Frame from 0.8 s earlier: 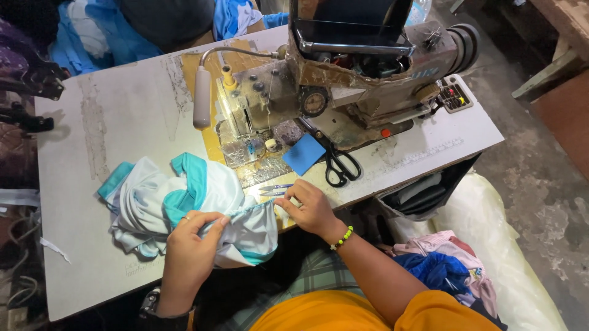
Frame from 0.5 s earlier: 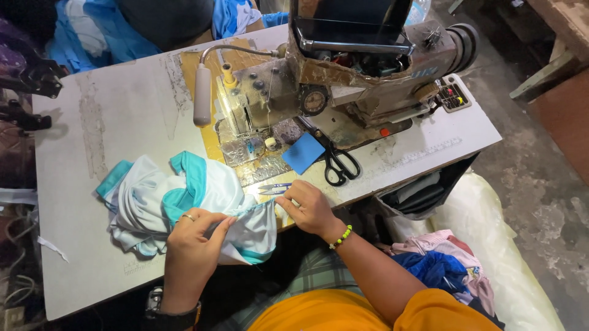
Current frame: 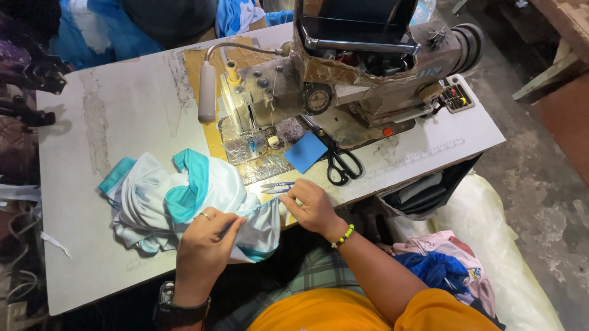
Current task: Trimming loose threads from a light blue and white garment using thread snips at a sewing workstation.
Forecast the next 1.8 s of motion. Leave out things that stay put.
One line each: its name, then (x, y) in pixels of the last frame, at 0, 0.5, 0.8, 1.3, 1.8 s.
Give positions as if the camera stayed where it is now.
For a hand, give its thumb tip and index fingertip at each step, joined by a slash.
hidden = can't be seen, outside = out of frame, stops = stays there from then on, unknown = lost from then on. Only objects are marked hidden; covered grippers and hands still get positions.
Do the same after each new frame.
left hand: (242, 222)/(239, 222) (239, 231)/(235, 232) (241, 227)/(235, 230) (241, 232)/(236, 234) (251, 215)/(252, 214)

